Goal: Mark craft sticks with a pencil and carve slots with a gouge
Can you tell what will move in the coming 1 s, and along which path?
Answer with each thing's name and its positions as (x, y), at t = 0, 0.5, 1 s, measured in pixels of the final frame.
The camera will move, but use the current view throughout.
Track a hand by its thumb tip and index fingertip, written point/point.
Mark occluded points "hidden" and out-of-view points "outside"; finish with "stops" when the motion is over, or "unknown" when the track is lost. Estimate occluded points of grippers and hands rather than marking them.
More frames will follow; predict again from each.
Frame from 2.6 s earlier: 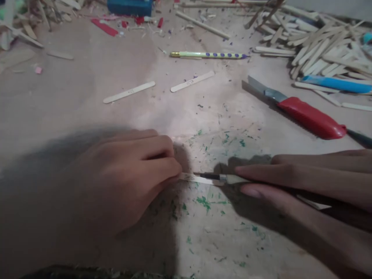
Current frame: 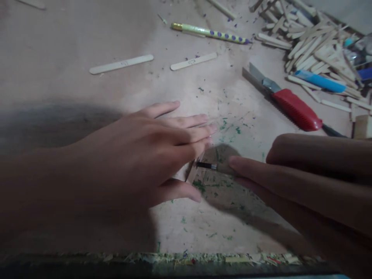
wooden craft stick with slot marks: (195, 165) (205, 156) (204, 152)
slim carving gouge: hidden (281, 153) (266, 148)
left hand: (197, 189)/(211, 155) (192, 164)/(194, 159) (190, 137)/(193, 141)

